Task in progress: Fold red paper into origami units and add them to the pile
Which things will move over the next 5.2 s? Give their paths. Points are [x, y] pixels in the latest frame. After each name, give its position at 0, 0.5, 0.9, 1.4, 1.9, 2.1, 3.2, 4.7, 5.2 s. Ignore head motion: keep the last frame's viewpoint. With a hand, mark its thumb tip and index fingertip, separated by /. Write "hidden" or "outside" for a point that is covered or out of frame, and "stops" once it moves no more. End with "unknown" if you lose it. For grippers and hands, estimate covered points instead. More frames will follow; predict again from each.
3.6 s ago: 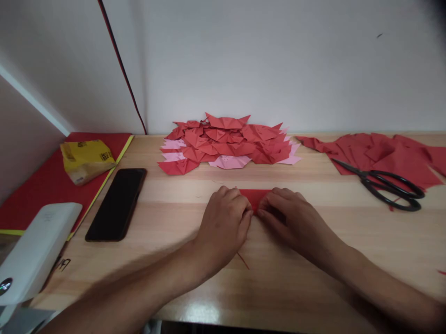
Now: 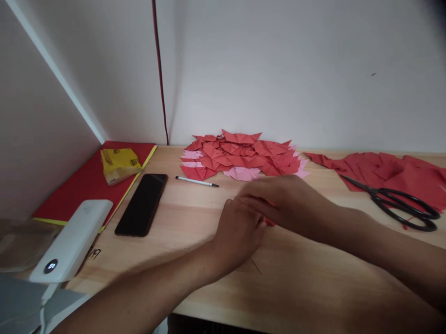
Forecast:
folded red paper: [268, 223] [269, 221] [269, 209] stops
white pen: [197, 182] [186, 181] [323, 159] [320, 169] stops
left hand: [263, 220]/[265, 218] [262, 222]/[266, 220] [263, 223]/[262, 225] [264, 223]/[262, 225] [267, 224]/[263, 228] [266, 224]/[262, 229] [263, 223]/[263, 225] [269, 238]/[272, 226] [267, 238]/[270, 232]
right hand: [248, 206]/[251, 209] [208, 178]/[206, 180] [330, 173]/[340, 180] [290, 211]/[288, 213] [278, 222]/[280, 229] [279, 221]/[282, 229] [277, 221]/[281, 225] [303, 242]/[276, 229] [296, 246]/[275, 228]

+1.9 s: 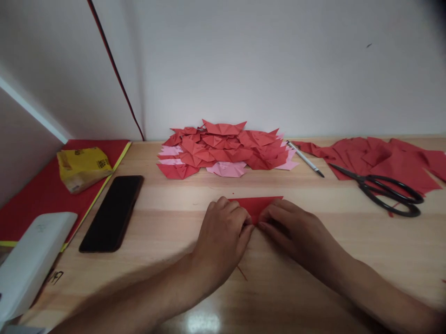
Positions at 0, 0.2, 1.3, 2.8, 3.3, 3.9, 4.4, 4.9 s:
left hand: [252, 225]/[248, 230] [251, 225]/[247, 230] [248, 225]/[248, 226] [254, 242]/[257, 227] [252, 241]/[256, 233] [250, 243]/[255, 238] stops
right hand: [264, 222]/[266, 229] [264, 221]/[268, 229] [263, 220]/[266, 225] [289, 243]/[262, 230] [282, 247]/[261, 229] [284, 245]/[263, 230] [281, 246]/[261, 229] [281, 250]/[261, 230]

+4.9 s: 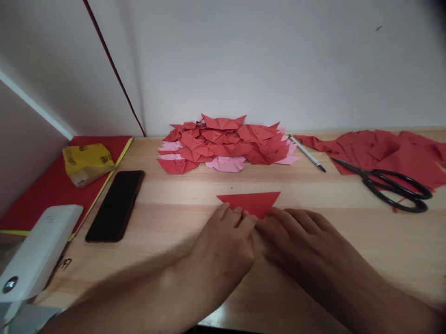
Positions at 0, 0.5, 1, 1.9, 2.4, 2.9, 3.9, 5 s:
folded red paper: [249, 202] [252, 203] [250, 203] [252, 202] [253, 210] [254, 215] stops
left hand: [244, 237]/[250, 232] [244, 228]/[243, 232] [243, 234]/[245, 235] [248, 219]/[249, 221] [247, 217]/[242, 220] [248, 219]/[240, 226] [240, 213]/[241, 220] [275, 259]/[261, 223]
right hand: [277, 243]/[257, 224] [280, 238]/[260, 225] [282, 238]/[257, 224] [264, 215]/[258, 213] [266, 208]/[271, 221] [268, 207]/[273, 222] [265, 206]/[272, 216] [272, 208]/[264, 206]

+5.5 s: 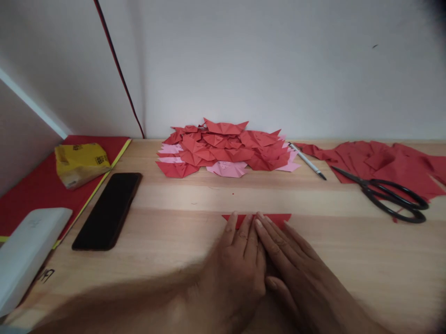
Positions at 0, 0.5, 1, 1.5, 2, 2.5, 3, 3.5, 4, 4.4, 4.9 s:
folded red paper: [256, 221] [257, 219] [270, 220] [264, 222] [267, 225] [257, 221] [256, 220] [261, 223] [258, 221] [261, 223] [256, 222]
left hand: [271, 266]/[264, 233] [254, 260]/[258, 230] [256, 260]/[267, 227] [261, 260]/[260, 219] [267, 269]/[262, 225] [260, 264]/[261, 225] [254, 263]/[256, 226] stops
right hand: [269, 266]/[258, 228] [264, 267]/[258, 227] [263, 264]/[257, 229] [269, 255]/[260, 225] [290, 260]/[279, 229] [258, 263]/[253, 223] [258, 262]/[256, 223] [285, 258]/[282, 220] [259, 267]/[256, 226] [280, 261]/[273, 224] [254, 270]/[250, 227]

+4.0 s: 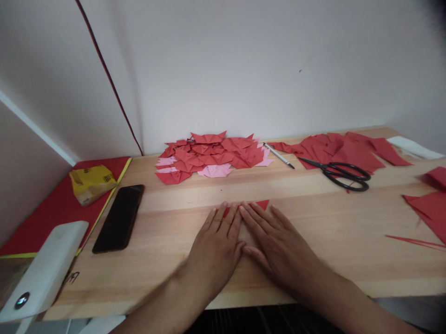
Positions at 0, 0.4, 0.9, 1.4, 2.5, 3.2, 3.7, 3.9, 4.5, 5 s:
folded red paper: [242, 208] [245, 210] [241, 209] [239, 208] [250, 210] [242, 200] [243, 205] [243, 204] [246, 207] [248, 215]
left hand: [243, 241]/[241, 213] [243, 242]/[242, 214] [243, 240]/[241, 213] [242, 248]/[237, 215] [236, 223]/[243, 217] [240, 206]/[236, 196] [240, 215]/[235, 206] [237, 212]/[239, 200] [246, 205]/[244, 212] [245, 208]/[245, 215]
right hand: [246, 243]/[240, 212] [263, 237]/[255, 209] [242, 246]/[236, 213] [247, 246]/[240, 214] [266, 217]/[256, 204] [252, 202]/[249, 198] [252, 204]/[250, 197] [252, 205]/[246, 197] [252, 206]/[251, 210] [253, 207]/[256, 217]

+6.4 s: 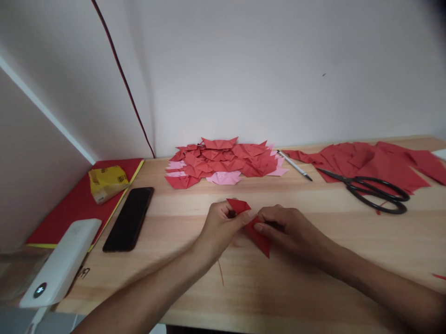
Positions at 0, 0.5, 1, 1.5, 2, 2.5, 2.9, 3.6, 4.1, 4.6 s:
folded red paper: [252, 225] [256, 230] [254, 226] [253, 219] [256, 221] [263, 233] [259, 229] [258, 233] [256, 229] [255, 224]
left hand: [258, 212]/[255, 222] [259, 216]/[254, 219] [251, 208]/[248, 213] [238, 200]/[241, 205] [243, 204]/[244, 208] [258, 216]/[255, 217] [251, 209]/[252, 213] [255, 223]/[257, 228] [251, 218]/[252, 227] [247, 215]/[242, 225]
right hand: [258, 224]/[271, 236] [259, 224]/[271, 237] [261, 223]/[271, 237] [266, 219]/[278, 234] [267, 221]/[283, 237] [262, 221]/[271, 234] [263, 220]/[278, 233] [261, 223]/[260, 234] [262, 221]/[263, 231] [266, 217]/[287, 229]

